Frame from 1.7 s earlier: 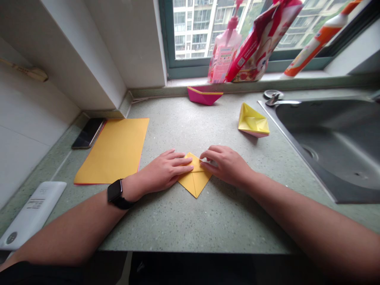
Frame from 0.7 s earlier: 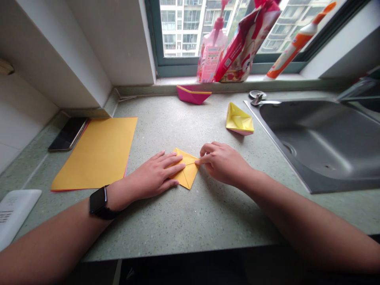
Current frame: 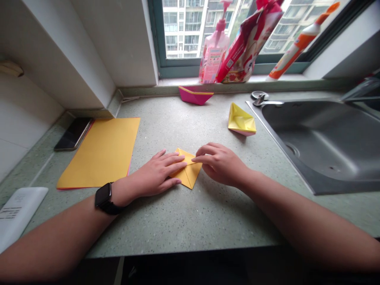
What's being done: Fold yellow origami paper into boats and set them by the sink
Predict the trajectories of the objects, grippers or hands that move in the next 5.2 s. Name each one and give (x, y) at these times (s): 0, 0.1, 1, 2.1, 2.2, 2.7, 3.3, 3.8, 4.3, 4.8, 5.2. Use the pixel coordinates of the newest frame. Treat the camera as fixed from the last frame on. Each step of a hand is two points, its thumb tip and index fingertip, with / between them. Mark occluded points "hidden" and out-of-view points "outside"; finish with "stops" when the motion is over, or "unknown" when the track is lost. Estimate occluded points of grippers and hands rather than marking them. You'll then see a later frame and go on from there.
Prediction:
golden-yellow folded origami paper: (188, 169) (186, 169) (183, 168) (186, 170) (186, 170) (186, 168) (187, 168) (186, 169) (184, 170) (183, 168) (203, 134)
left hand: (180, 181)/(188, 165) (180, 181)/(187, 162) (174, 175)/(169, 178) (183, 187)/(188, 161) (183, 188)/(188, 161) (183, 187)/(190, 165) (183, 186)/(191, 161) (181, 169)/(184, 151) (177, 162)/(182, 150) (173, 157)/(179, 145) (171, 153)/(171, 132)
right hand: (201, 161)/(191, 164) (199, 166)/(188, 168) (194, 171)/(183, 170) (192, 171)/(184, 169) (193, 169)/(186, 168) (202, 161)/(205, 167) (197, 165)/(190, 159) (197, 164)/(190, 159) (195, 163)/(189, 159) (192, 163)/(195, 166) (211, 138)/(206, 137)

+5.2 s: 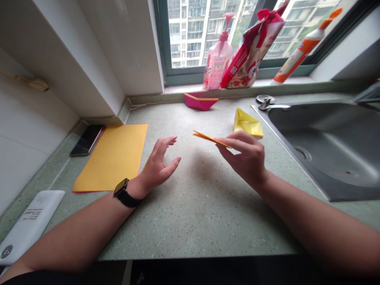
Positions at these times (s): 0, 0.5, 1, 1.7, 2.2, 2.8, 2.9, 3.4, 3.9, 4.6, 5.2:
golden-yellow folded origami paper: (210, 139) (195, 163) (194, 168) (194, 167) (192, 167) (192, 168) (193, 169) (194, 165) (193, 166) (193, 165) (195, 162)
left hand: (179, 158)/(179, 138) (190, 174)/(193, 168) (175, 164)/(181, 169) (187, 179)/(186, 176) (186, 177)/(188, 178) (187, 178)/(189, 179) (187, 179)/(189, 180) (184, 175)/(188, 176) (183, 169)/(180, 174) (182, 169)/(191, 164) (184, 175)/(199, 172)
right hand: (218, 144)/(212, 142) (198, 175)/(192, 171) (216, 161)/(197, 158) (207, 168)/(197, 165) (201, 179)/(196, 171) (202, 179)/(197, 174) (203, 181)/(196, 173) (206, 172)/(202, 174) (203, 170)/(206, 173) (201, 166)/(207, 167) (204, 162)/(208, 164)

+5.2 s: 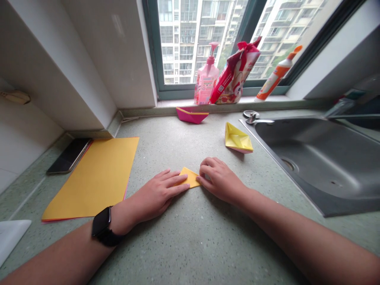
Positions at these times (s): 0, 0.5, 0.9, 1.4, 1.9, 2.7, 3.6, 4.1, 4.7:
left hand: (177, 193)/(192, 189) (182, 202)/(192, 190) (184, 204)/(194, 188) (185, 205)/(191, 189) (183, 202)/(191, 191) (174, 197)/(170, 200) (185, 207)/(188, 189) (176, 198)/(175, 198) (174, 197)/(173, 199)
right hand: (197, 177)/(201, 180) (197, 176)/(195, 172) (196, 183)/(199, 180) (210, 181)/(215, 178) (194, 185)/(191, 185) (194, 184)/(191, 186) (194, 184)/(192, 186) (194, 184)/(190, 186) (208, 183)/(205, 174)

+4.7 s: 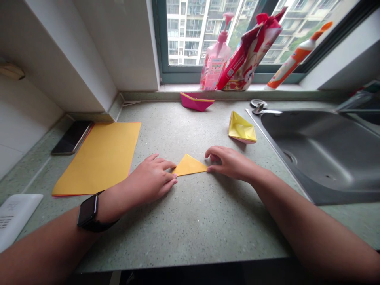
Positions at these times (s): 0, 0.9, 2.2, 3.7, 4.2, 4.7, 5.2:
golden-yellow folded origami paper: (189, 166) (188, 166) (186, 162) (196, 170) (190, 175) (191, 170) (189, 167)
left hand: (175, 181)/(174, 183) (173, 174)/(167, 180) (174, 166)/(178, 158) (181, 173)/(180, 172) (187, 180)/(187, 169) (180, 180)/(181, 165) (177, 179)/(184, 169)
right hand: (208, 170)/(206, 161) (200, 168)/(196, 160) (200, 163)/(199, 165) (190, 181)/(185, 175) (187, 181)/(187, 171) (200, 170)/(197, 162) (205, 172)/(194, 164)

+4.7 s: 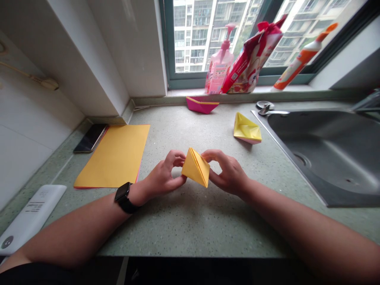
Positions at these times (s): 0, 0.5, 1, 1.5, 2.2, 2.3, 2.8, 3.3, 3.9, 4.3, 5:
golden-yellow folded origami paper: (196, 167) (194, 164) (192, 168) (191, 173) (198, 181) (200, 182) (198, 182) (197, 181) (196, 174) (195, 169) (193, 172)
left hand: (186, 176)/(186, 161) (183, 175)/(190, 165) (188, 170)/(190, 162) (193, 179)/(196, 177) (194, 191)/(196, 192) (195, 193)/(197, 195) (193, 179)/(198, 174) (192, 180)/(194, 179) (190, 177)/(197, 177) (190, 175)/(194, 169) (185, 170)/(194, 165)
right hand: (205, 167)/(202, 159) (210, 169)/(199, 161) (201, 169)/(200, 170) (198, 176)/(194, 177) (197, 176)/(190, 170) (197, 177)/(190, 170) (197, 176)/(192, 174) (199, 172)/(192, 172) (198, 174)/(192, 168) (200, 169)/(195, 169) (201, 169)/(196, 170)

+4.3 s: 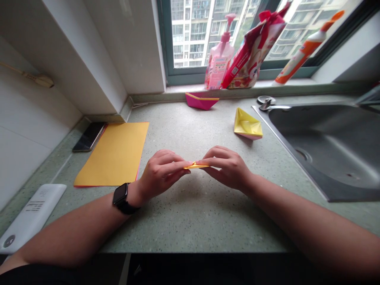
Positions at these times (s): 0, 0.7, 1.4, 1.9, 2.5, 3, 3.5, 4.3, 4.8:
golden-yellow folded origami paper: (195, 166) (193, 168) (192, 168) (190, 168) (187, 147) (194, 152) (192, 161) (191, 166) (192, 181)
left hand: (190, 172)/(194, 166) (185, 167)/(194, 162) (186, 167)/(194, 162) (185, 164)/(193, 160) (162, 135)/(166, 135) (175, 156)/(169, 128) (186, 172)/(188, 149) (193, 175)/(196, 164) (191, 176)/(196, 167)
right hand: (200, 166)/(195, 165) (201, 166)/(196, 167) (206, 167)/(192, 164) (202, 167)/(201, 167) (211, 148)/(208, 149) (214, 146)/(210, 148) (212, 151)/(207, 152) (199, 179)/(192, 171) (197, 170)/(193, 166)

